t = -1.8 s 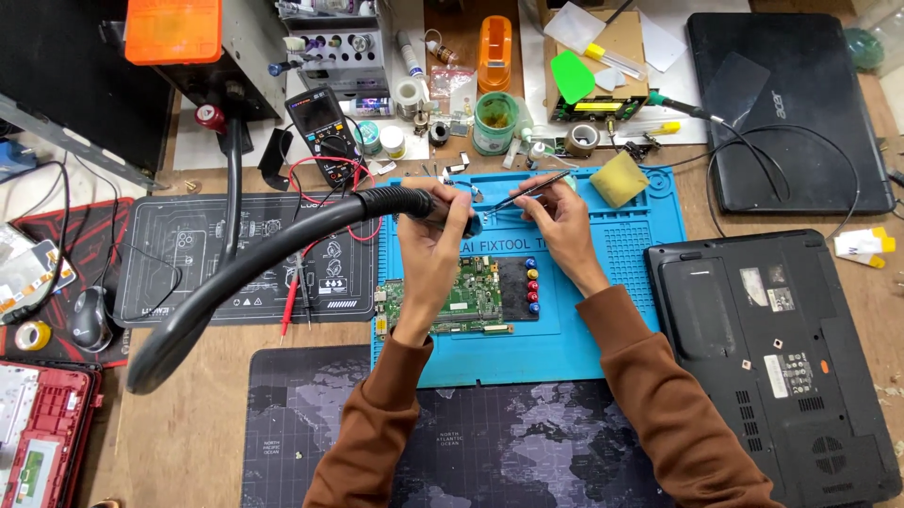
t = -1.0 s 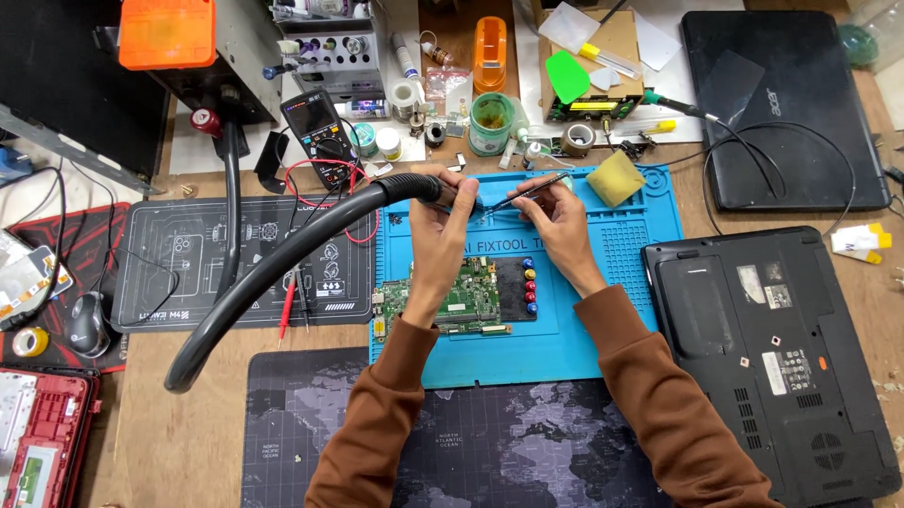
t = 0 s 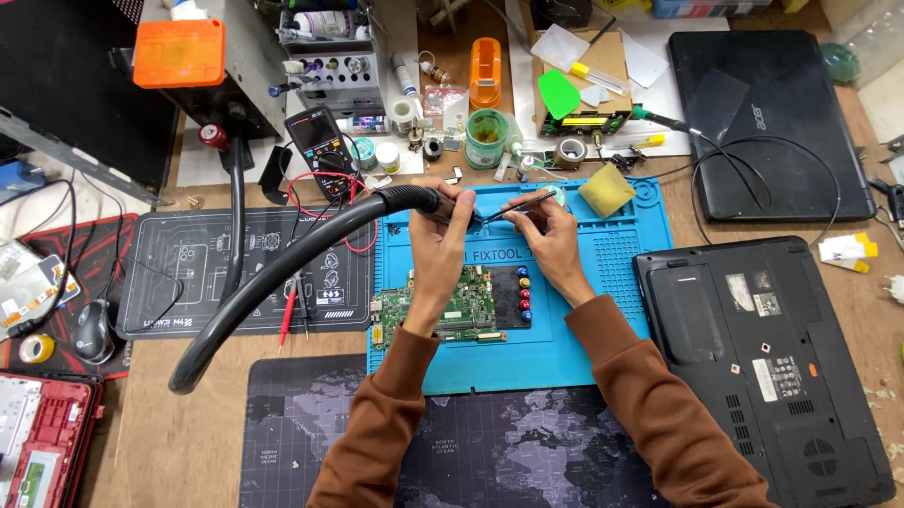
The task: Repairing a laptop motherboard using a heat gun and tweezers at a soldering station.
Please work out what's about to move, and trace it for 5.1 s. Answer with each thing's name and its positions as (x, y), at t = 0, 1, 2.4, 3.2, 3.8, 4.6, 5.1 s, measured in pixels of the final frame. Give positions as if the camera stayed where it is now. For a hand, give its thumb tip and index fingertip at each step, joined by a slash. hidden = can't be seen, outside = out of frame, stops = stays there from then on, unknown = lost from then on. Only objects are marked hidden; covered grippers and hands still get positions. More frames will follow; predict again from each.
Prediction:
black hot air gun with hose: (442, 206) (444, 207) (439, 210) (427, 246) (466, 244) stops
dark metal tweezers: (520, 206) (521, 208) (520, 208) (547, 250) (552, 270) stops
left hand: (468, 194)/(457, 196) (470, 194)/(459, 197) (467, 196)/(456, 197) (454, 230)/(444, 232) (498, 239)/(492, 243) stops
right hand: (509, 210)/(508, 202) (507, 211)/(508, 202) (510, 211)/(509, 204) (534, 256)/(537, 245) (541, 274)/(542, 264) (536, 276)/(538, 269) (544, 273)/(547, 265)

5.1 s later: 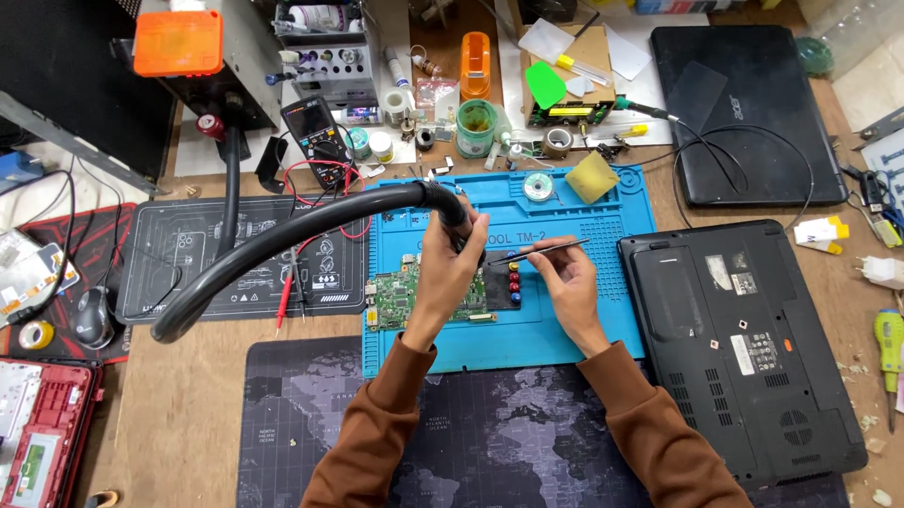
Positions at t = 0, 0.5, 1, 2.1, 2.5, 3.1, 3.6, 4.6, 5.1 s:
dark metal tweezers: (537, 251) (551, 262) (565, 250) (534, 253) stops
right hand: (531, 253)/(533, 245) (571, 261)/(558, 255) (574, 251)/(567, 245) (523, 257)/(524, 249) stops

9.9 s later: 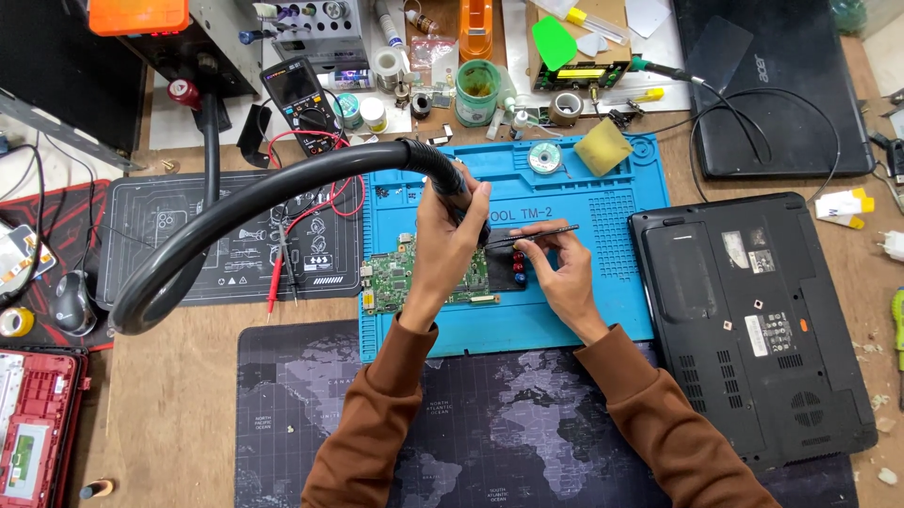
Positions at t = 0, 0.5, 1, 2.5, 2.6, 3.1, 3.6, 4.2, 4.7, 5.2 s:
black hot air gun with hose: (455, 192) (455, 193) (454, 193) (420, 176) (422, 173) (411, 181) (441, 199) (462, 202) stops
dark metal tweezers: (531, 236) (531, 235) (531, 237) (512, 174) (513, 173) (519, 175) (536, 232) (533, 238) stops
left hand: (485, 189)/(481, 193) (486, 188)/(482, 193) (487, 187)/(482, 195) (441, 157)/(430, 160) (443, 153)/(432, 157) (432, 160)/(421, 163) (476, 191)/(467, 190) (494, 197)/(489, 204) stops
right hand: (517, 239)/(519, 232) (517, 239)/(519, 232) (516, 241)/(518, 234) (502, 176)/(503, 168) (503, 176)/(503, 168) (509, 178)/(511, 170) (526, 239)/(528, 228) (522, 243)/(524, 232) stops

